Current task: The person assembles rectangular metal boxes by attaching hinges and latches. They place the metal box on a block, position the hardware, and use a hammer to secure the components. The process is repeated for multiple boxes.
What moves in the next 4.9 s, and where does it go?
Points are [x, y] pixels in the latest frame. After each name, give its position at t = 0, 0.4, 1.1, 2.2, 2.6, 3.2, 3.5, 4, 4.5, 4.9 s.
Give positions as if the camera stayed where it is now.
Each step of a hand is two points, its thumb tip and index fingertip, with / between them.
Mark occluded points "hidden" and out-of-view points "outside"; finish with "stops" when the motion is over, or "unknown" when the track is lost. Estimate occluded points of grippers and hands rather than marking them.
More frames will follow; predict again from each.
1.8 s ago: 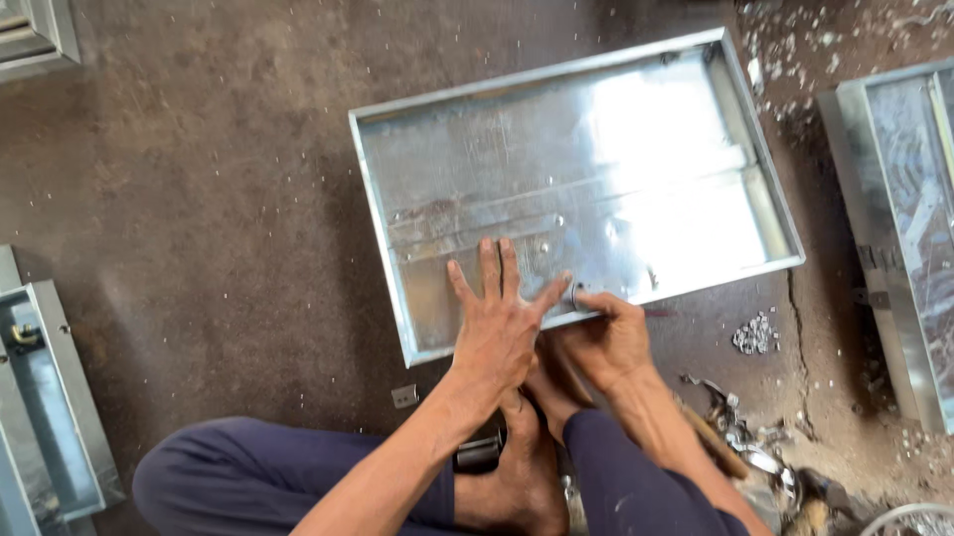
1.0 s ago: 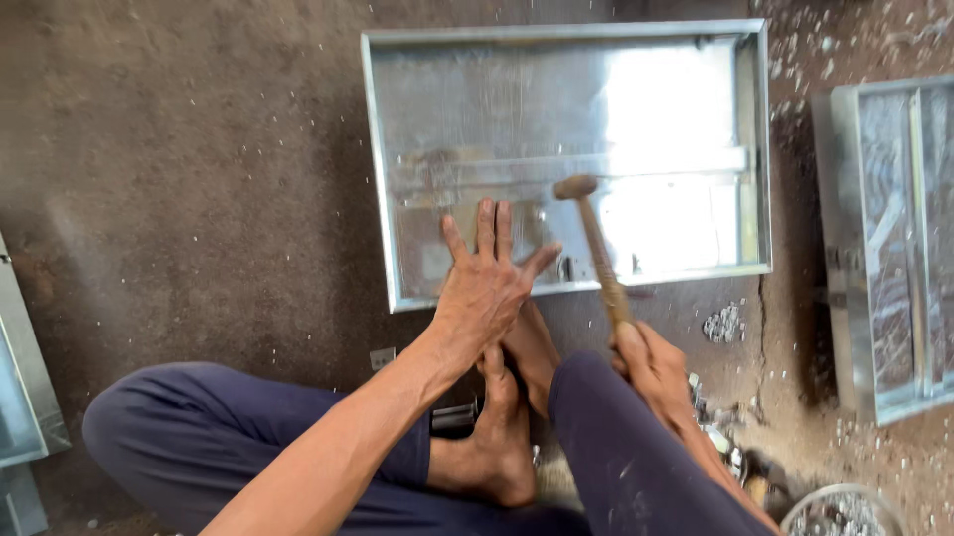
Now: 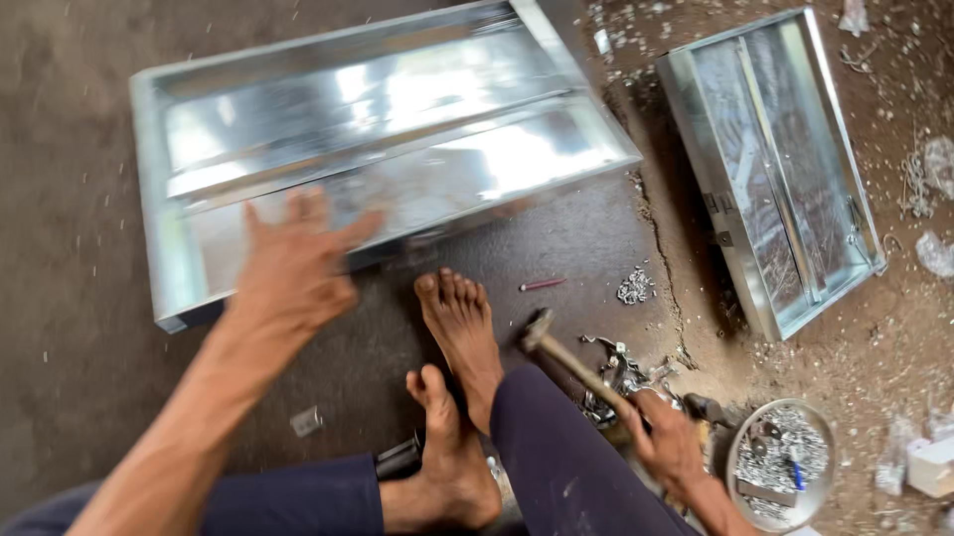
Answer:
shiny rectangular metal box lid: [380, 149] [344, 139] stops
wooden-handled hammer: [589, 380] [558, 358] stops
small metal latch plate: [307, 421] [304, 429] [299, 441] [460, 304] [408, 325] [303, 354] [181, 430] [239, 372] [371, 316] [419, 304]
left hand: [337, 279]/[380, 209] [325, 382]/[314, 351] [287, 440]/[305, 417] [456, 313]/[454, 289] [400, 332]/[398, 309] [310, 372]/[290, 349] [200, 434]/[176, 415] [259, 388]/[243, 363] [377, 335]/[366, 307] [418, 326]/[411, 299]
right hand: [630, 400]/[637, 387] [635, 283]/[640, 279] [642, 268]/[648, 270] [480, 316]/[485, 304] [438, 334]/[441, 322] [320, 351]/[318, 328] [173, 325]/[160, 307] [261, 379]/[259, 363] [382, 324]/[378, 308] [433, 311]/[432, 297]

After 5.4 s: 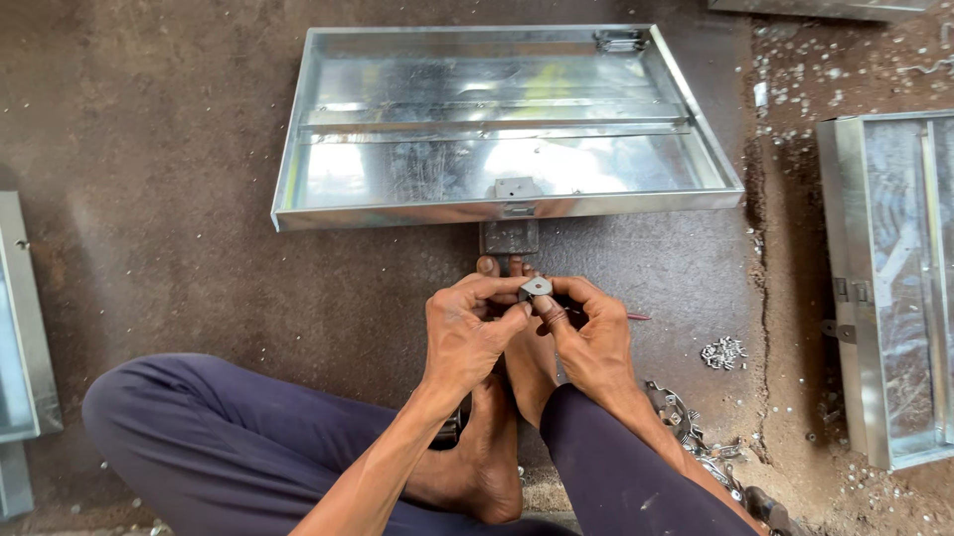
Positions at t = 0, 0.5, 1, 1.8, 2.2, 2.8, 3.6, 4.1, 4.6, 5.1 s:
shiny rectangular metal box lid: [499, 127] [499, 127] [499, 127] [431, 139] [443, 140] [453, 139] [451, 138] [448, 136] [450, 141] [431, 147]
wooden-handled hammer: hidden hidden [620, 385] [620, 385] [620, 385] [669, 375] [700, 316] [587, 290] [620, 332] [605, 380]
small metal latch plate: [535, 289] [543, 288] [511, 239] hidden hidden hidden hidden hidden hidden hidden
left hand: [524, 308]/[527, 282] [524, 303]/[529, 279] [462, 278]/[502, 254] [302, 216]/[273, 196] [311, 212]/[279, 197] [313, 200]/[279, 187] [308, 202]/[267, 191] [313, 205]/[263, 196] [311, 203]/[276, 194] [258, 256]/[268, 193]
right hand: [538, 297]/[538, 289] [541, 290]/[543, 281] [656, 264]/[656, 258] [643, 231]/[649, 204] [643, 272]/[659, 250] [685, 446]/[691, 420] [576, 324]/[587, 336] [561, 319]/[577, 319] [591, 361]/[607, 323] [581, 336]/[609, 288]

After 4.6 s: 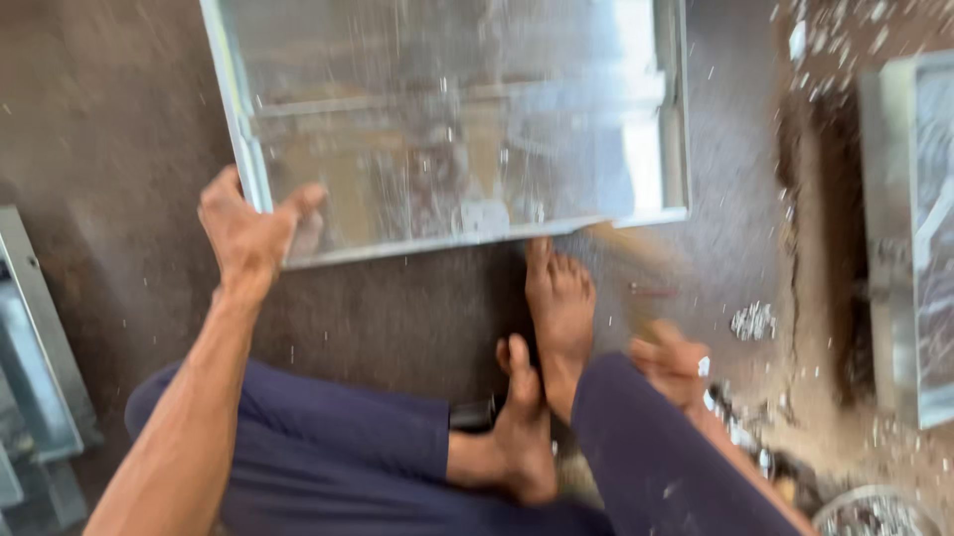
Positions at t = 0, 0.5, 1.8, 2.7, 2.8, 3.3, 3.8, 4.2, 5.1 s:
shiny rectangular metal box lid: [455, 104] [435, 112] outside stops
wooden-handled hammer: [644, 298] [609, 325] stops
metal box with hasp: [914, 238] [914, 238] outside outside stops
scuffed rectangular metal box lid: hidden hidden hidden outside outside outside [726, 155] [441, 161] [431, 144]
left hand: [318, 188]/[279, 180] [270, 251]/[271, 181] [514, 261]/[512, 230] [466, 236]/[470, 227] [498, 258]/[500, 243] [568, 243]/[544, 207] [593, 199]/[587, 186] [423, 263]/[423, 262] [439, 329]/[464, 337]
right hand: [618, 332]/[633, 292] [614, 312]/[643, 263] [874, 305]/[908, 303] outside outside outside [806, 390]/[786, 365] [621, 99]/[609, 62] [747, 305]/[757, 286]

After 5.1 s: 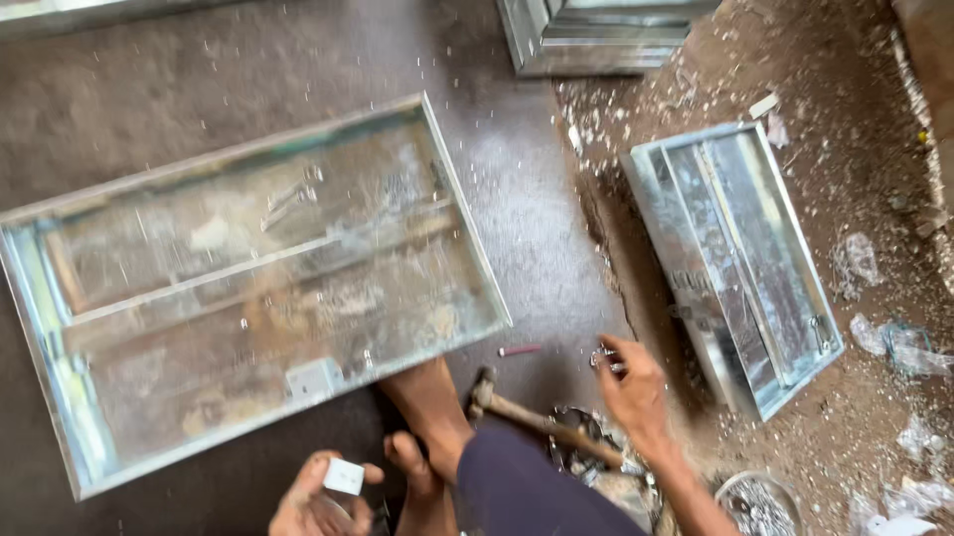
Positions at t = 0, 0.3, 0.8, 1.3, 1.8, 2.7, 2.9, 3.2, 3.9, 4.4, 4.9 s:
scuffed rectangular metal box lid: [253, 290] [253, 290] [253, 290] [253, 290] [253, 290] [231, 259] [183, 133] [149, 102] [317, 272] [350, 266] [310, 265]
small metal latch plate: [344, 476] [323, 451] stops
curved metal handle: hidden [330, 488] [406, 413] [438, 402] [456, 403] [357, 340] [267, 204] [221, 164] hidden hidden hidden
left hand: [316, 453]/[346, 454] [325, 485]/[289, 449] [400, 442]/[400, 416] [433, 428]/[434, 403] [446, 433]/[450, 407] [226, 309]/[217, 282] [193, 185]/[113, 72] [90, 85]/outside [326, 390]/[330, 357] [346, 415]/[406, 343] [307, 401]/[386, 339]
right hand: [590, 355]/[593, 337] [589, 364]/[593, 356] [609, 367]/[609, 367] [539, 377]/[534, 367] [471, 393]/[467, 378] [414, 308]/[412, 301] [318, 192]/[325, 186] [266, 132]/[274, 126] [436, 307]/[416, 311] [447, 354]/[438, 352] [575, 446]/[581, 421]

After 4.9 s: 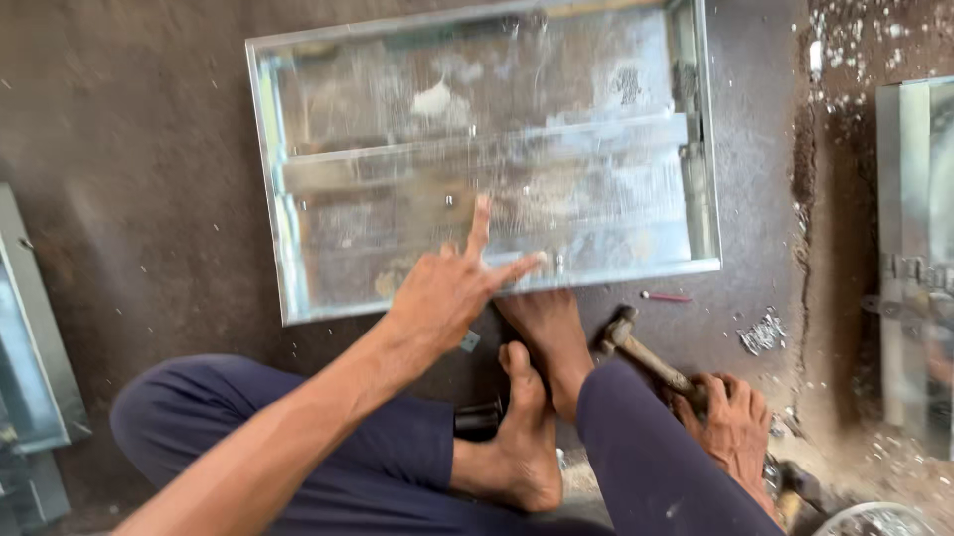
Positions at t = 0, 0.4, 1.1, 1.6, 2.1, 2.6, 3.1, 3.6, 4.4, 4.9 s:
wooden-handled hammer: [663, 372] [668, 336] [604, 224] [607, 235] [607, 221] [672, 373] [667, 394] [690, 414] stops
scuffed rectangular metal box lid: [484, 156] [480, 132] [483, 128] [479, 139] [492, 135] [495, 113] [471, 137] [436, 36] [523, 165] [524, 167]
left hand: [456, 289]/[543, 249] [463, 276]/[548, 228] [463, 261]/[552, 228] [471, 262]/[556, 228] [471, 267]/[554, 228] [497, 195]/[563, 135] [451, 218]/[548, 180] [460, 71]/[514, 29] [514, 310]/[562, 238] [508, 309]/[565, 231]
right hand: [696, 411]/[712, 389] [681, 399]/[681, 374] [621, 289]/[626, 317] [623, 305]/[626, 323] [622, 291]/[632, 317] [523, 309]/[517, 282] [494, 294]/[495, 262] [537, 125]/[576, 77] [613, 239]/[582, 239] [588, 284]/[543, 239]

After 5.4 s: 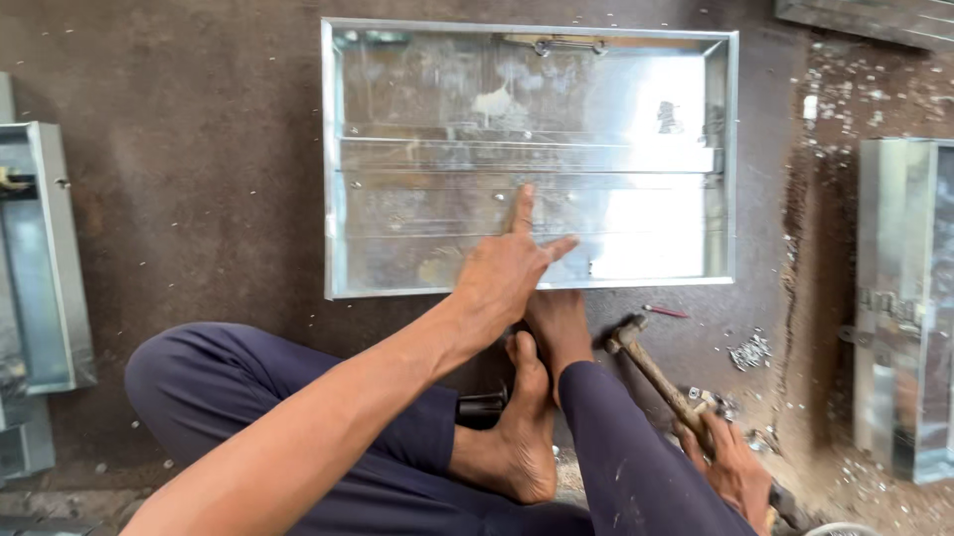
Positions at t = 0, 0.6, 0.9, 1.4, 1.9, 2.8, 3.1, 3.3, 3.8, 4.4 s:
wooden-handled hammer: [666, 390] [628, 254] [679, 322] [705, 355] [705, 310] [705, 310] [705, 310] [698, 328] [684, 361] [674, 387]
scuffed rectangular metal box lid: [529, 156] [528, 157] [528, 159] [526, 158] [674, 53] [593, 7] outside [670, 43] [664, 180] [626, 172]
curved metal handle: hidden hidden hidden hidden [626, 96] [595, 55] [601, 57] hidden hidden hidden
left hand: [502, 277]/[573, 234] [495, 270]/[572, 237] [493, 274]/[568, 242] [491, 274]/[569, 232] [575, 67]/[631, 8] outside [572, 15]/outside [589, 124]/[641, 44] [565, 306]/[624, 251] [538, 278]/[614, 229]
right hand: [686, 436]/[704, 416] [637, 324]/[634, 349] [657, 350]/[651, 365] [675, 412]/[667, 405] [734, 356]/[741, 349] [541, 86]/[533, 80] [540, 93]/[554, 77] [589, 143]/[605, 142] [677, 284]/[662, 258] [654, 404]/[692, 380]

